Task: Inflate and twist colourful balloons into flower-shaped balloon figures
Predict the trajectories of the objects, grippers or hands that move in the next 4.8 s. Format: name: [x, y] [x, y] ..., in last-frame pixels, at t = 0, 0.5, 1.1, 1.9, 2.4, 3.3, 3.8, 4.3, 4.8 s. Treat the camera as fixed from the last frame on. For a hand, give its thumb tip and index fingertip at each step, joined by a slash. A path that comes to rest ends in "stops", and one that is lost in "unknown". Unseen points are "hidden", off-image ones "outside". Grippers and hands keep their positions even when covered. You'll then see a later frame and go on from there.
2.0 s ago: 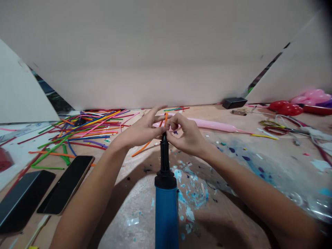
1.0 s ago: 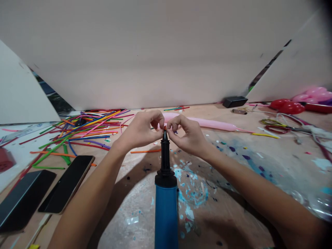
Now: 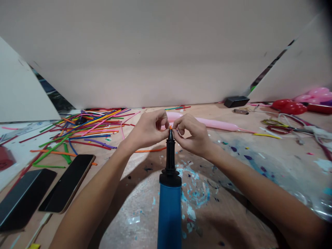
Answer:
orange modelling balloon: [151, 151] [151, 150] [151, 150] [151, 151] [152, 150] [139, 153] [137, 155] [132, 111] [129, 92]
blue balloon hand pump: [170, 201] [170, 201] [170, 201] [170, 201] [170, 201] [170, 203] [165, 207] [166, 176] [180, 181]
left hand: [167, 131]/[161, 128] [167, 132]/[160, 127] [168, 130]/[162, 126] [165, 132]/[160, 128] [166, 135]/[160, 131] [172, 133]/[177, 142] [167, 128]/[167, 133] [144, 108]/[140, 111] [149, 109]/[149, 113]
right hand: [176, 131]/[183, 136] [177, 130]/[182, 134] [176, 132]/[183, 133] [174, 132]/[182, 134] [175, 134]/[178, 135] [175, 138]/[177, 138] [177, 152]/[169, 155] [168, 172]/[165, 186] [183, 168]/[172, 179]

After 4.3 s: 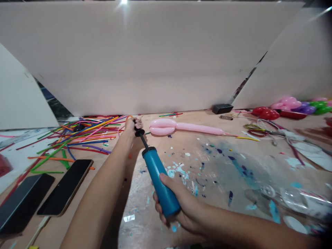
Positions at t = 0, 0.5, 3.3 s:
orange modelling balloon: [129, 118] [126, 103] [113, 102]
blue balloon hand pump: [157, 173] [167, 174] [175, 201]
left hand: [140, 115]/[136, 118] [144, 116]/[144, 120] [152, 131]/[155, 136]
right hand: [160, 170]/[157, 184] [171, 166]/[162, 176] [177, 191]/[174, 211]

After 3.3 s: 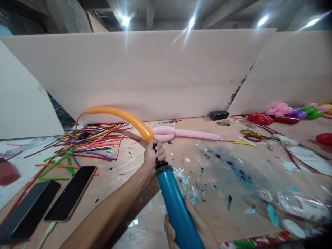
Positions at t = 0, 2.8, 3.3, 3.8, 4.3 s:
orange modelling balloon: [118, 113] [96, 84] [150, 89] [138, 93] [136, 127]
blue balloon hand pump: [174, 201] [197, 147] stops
left hand: [153, 138]/[156, 143] [148, 143]/[149, 154] [159, 154]/[154, 160] [161, 144]/[167, 134] [162, 145]/[161, 137]
right hand: [177, 195]/[174, 212] [159, 129]/[160, 116] [154, 135]/[153, 142] [157, 132]/[154, 136] [157, 140]/[161, 147]

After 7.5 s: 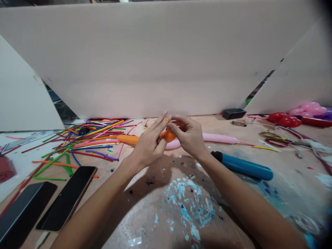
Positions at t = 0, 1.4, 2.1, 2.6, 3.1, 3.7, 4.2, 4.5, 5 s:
orange modelling balloon: [134, 140] [143, 170] [150, 187] [149, 190] [140, 175] [147, 129] [118, 136] [146, 131] [157, 125]
left hand: [162, 139]/[174, 115] [159, 131]/[164, 131] [162, 134]/[168, 134] [164, 134]/[171, 132] [160, 129]/[162, 130] [151, 135]/[153, 121] [153, 134]/[157, 124] [148, 134]/[147, 124] [150, 133]/[145, 128]
right hand: [167, 124]/[166, 121] [167, 130]/[175, 138] [170, 140]/[177, 143] [169, 137]/[175, 144] [165, 135]/[166, 143] [185, 131]/[181, 119] [175, 173]/[159, 160] [183, 131]/[176, 125] [189, 135]/[187, 129]

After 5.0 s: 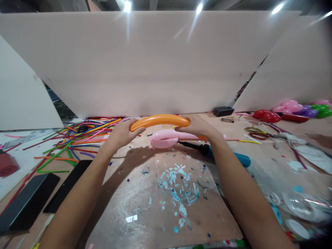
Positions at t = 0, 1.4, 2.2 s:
orange modelling balloon: [150, 120] [155, 141] [148, 139]
left hand: [144, 127]/[140, 124] [156, 144]/[159, 137] [153, 139]/[149, 144]
right hand: [178, 129]/[177, 124] [164, 139]/[166, 149] [155, 142]/[153, 132]

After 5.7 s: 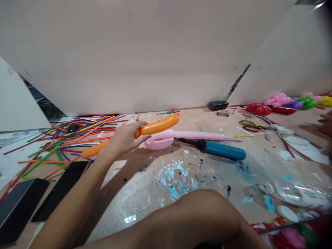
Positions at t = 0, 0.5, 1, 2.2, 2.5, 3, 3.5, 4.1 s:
orange modelling balloon: [140, 131] [138, 127] [143, 112] [134, 112] [155, 131] [157, 143] [155, 136] [154, 147]
left hand: [148, 135]/[147, 123] [143, 129]/[151, 120] [146, 119]/[144, 104] [144, 126]/[144, 118] [162, 144]/[162, 138] [152, 150]/[168, 151] [164, 147]/[168, 144] [150, 152]/[166, 158]

